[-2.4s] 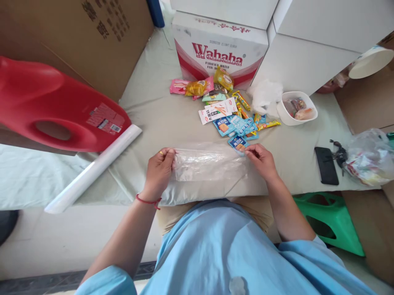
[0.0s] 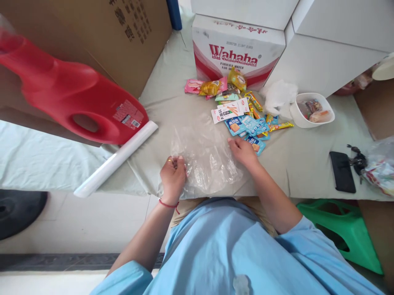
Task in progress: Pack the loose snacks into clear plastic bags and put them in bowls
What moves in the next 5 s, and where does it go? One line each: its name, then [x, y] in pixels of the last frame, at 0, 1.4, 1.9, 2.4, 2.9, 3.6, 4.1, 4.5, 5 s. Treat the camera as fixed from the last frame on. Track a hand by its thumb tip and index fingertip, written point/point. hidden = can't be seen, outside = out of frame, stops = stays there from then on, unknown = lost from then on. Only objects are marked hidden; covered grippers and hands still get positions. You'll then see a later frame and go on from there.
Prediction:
clear plastic wrap sheet: [206, 160] [218, 162] [215, 163] stops
dark snack in white-edged packet: hidden hidden hidden [250, 86] [217, 162] stops
white snack packet with orange sticks picture: [230, 111] [230, 111] [230, 111] [230, 111] [228, 109] [254, 104] [257, 114] stops
pink snack packet: [222, 84] [222, 84] [222, 84] [222, 84] [222, 84] [222, 84] [222, 84] [218, 91] [237, 102]
left hand: [181, 157]/[183, 163] [197, 155]/[194, 143] stops
right hand: [227, 139]/[232, 149] [245, 148]/[244, 153] [249, 96]/[245, 97] [260, 87]/[256, 90] [226, 122]/[223, 116] [258, 111]/[255, 105] [227, 89]/[226, 79] [220, 95]/[217, 89] [242, 108]/[239, 104]

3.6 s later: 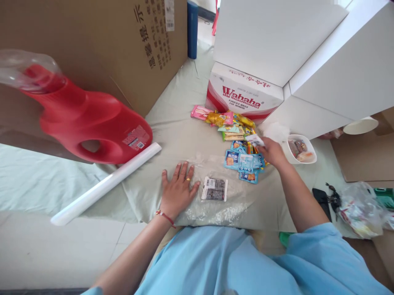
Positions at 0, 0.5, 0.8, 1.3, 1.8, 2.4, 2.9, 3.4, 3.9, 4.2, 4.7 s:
clear plastic wrap sheet: [215, 195] [215, 195] [215, 195] [215, 195] [215, 195] [215, 195] [215, 195] [215, 195] [203, 192] [202, 193] [204, 200]
dark snack in white-edged packet: [215, 188] [215, 188] [215, 188] [215, 188] [215, 188] [215, 188] [215, 188] [215, 188] [217, 193] stops
white snack packet with orange sticks picture: [254, 140] [256, 151] stops
pink snack packet: [228, 118] [228, 118] [224, 122] [239, 135] [246, 129] stops
left hand: [197, 182]/[194, 167] [198, 182]/[194, 167] [197, 182]/[194, 167] [197, 182]/[195, 167] [197, 182]/[194, 166] [199, 191]/[195, 174] [190, 190]/[191, 172] [181, 191]/[183, 175] [190, 204]/[195, 191] [182, 206]/[191, 205] [174, 216]/[178, 216]
right hand: [258, 147]/[255, 141] [233, 124]/[233, 115] [225, 126]/[223, 119] [243, 142]/[241, 137] [255, 130]/[253, 130] [241, 182]/[239, 170] [236, 210]/[233, 194] [243, 211]/[237, 198] [219, 204]/[212, 189] [219, 204]/[213, 190] [229, 228]/[224, 209]

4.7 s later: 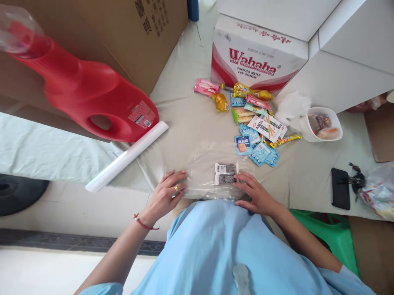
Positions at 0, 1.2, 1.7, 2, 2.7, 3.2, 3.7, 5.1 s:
clear plastic wrap sheet: [211, 176] [218, 165] [214, 171] [212, 173] [232, 173] [226, 168] [216, 167] [315, 122]
dark snack in white-edged packet: [226, 173] [229, 173] [223, 171] [226, 170] [228, 171] [225, 168] [215, 167] [315, 122]
left hand: [184, 189]/[188, 190] [221, 181]/[229, 175] [213, 185]/[222, 182] [193, 165]/[193, 158] [229, 182]/[235, 173] [229, 182]/[233, 176] [193, 185]/[200, 184] [197, 177]/[198, 174]
right hand: [236, 202]/[231, 185] [226, 151]/[224, 138] [228, 176]/[219, 171] [227, 182]/[216, 176] [245, 175]/[240, 168] [233, 167]/[231, 169] [213, 174]/[216, 168] [318, 114]/[320, 117]

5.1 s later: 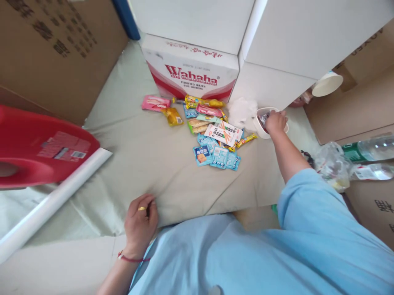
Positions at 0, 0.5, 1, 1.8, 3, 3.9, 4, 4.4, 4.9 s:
clear plastic wrap sheet: hidden hidden [251, 146] [206, 181] [191, 178] [185, 175] [184, 178] [176, 184] [171, 191]
left hand: [155, 202]/[157, 197] [157, 202]/[160, 199] [161, 199]/[165, 197] [190, 183]/[187, 186] [155, 187]/[153, 188] [166, 175]/[170, 177] [161, 176]/[169, 178] [145, 174]/[156, 177] [120, 167]/[121, 166]
right hand: [266, 113]/[270, 115] [254, 124]/[253, 123] [254, 148]/[256, 151] [227, 180]/[228, 183] [230, 177]/[231, 177] [204, 178]/[205, 171] [196, 183]/[201, 181] [188, 186]/[192, 181] [207, 167]/[213, 168]

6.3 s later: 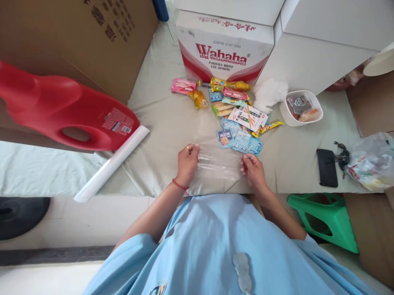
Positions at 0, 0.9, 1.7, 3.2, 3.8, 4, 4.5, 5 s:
clear plastic wrap sheet: [219, 162] [211, 169] [215, 160] [208, 161] [208, 161] [208, 161] [210, 165] [211, 153]
golden yellow snack packet: [199, 98] [199, 98] [199, 98] [197, 94] [205, 154] [204, 156] [209, 155] [209, 155]
left hand: [199, 145]/[201, 154] [191, 164]/[194, 163] [194, 168]/[202, 160] [189, 160]/[185, 147] [189, 160]/[185, 146] [188, 161]/[185, 147] [189, 182]/[196, 168] [187, 146]/[188, 148]
right hand: [242, 156]/[242, 160] [229, 166]/[227, 152] [183, 119]/[178, 121] [198, 98]/[198, 90] [215, 167]/[205, 152] [211, 160]/[205, 152] [232, 191]/[226, 186] [239, 154]/[236, 156]

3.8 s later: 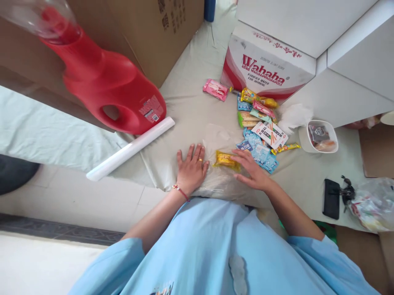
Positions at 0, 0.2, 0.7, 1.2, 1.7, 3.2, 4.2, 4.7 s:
clear plastic wrap sheet: [222, 168] [222, 168] [224, 171] [228, 159] [224, 156] [227, 156] [218, 153] [234, 168]
golden yellow snack packet: [226, 160] [222, 161] [228, 161] [228, 161] [228, 161] [229, 157] [218, 154] [235, 168]
left hand: [207, 162]/[205, 147] [206, 163]/[205, 148] [203, 184]/[212, 171] [209, 148]/[207, 150] [213, 150]/[208, 127] [233, 170]/[233, 160] [196, 170]/[202, 170] [235, 174]/[231, 167]
right hand: [232, 174]/[226, 158] [228, 166]/[223, 157] [243, 201]/[237, 196] [255, 167]/[251, 167] [231, 141]/[233, 129] [240, 167]/[231, 161] [213, 163]/[217, 152] [245, 167]/[241, 158]

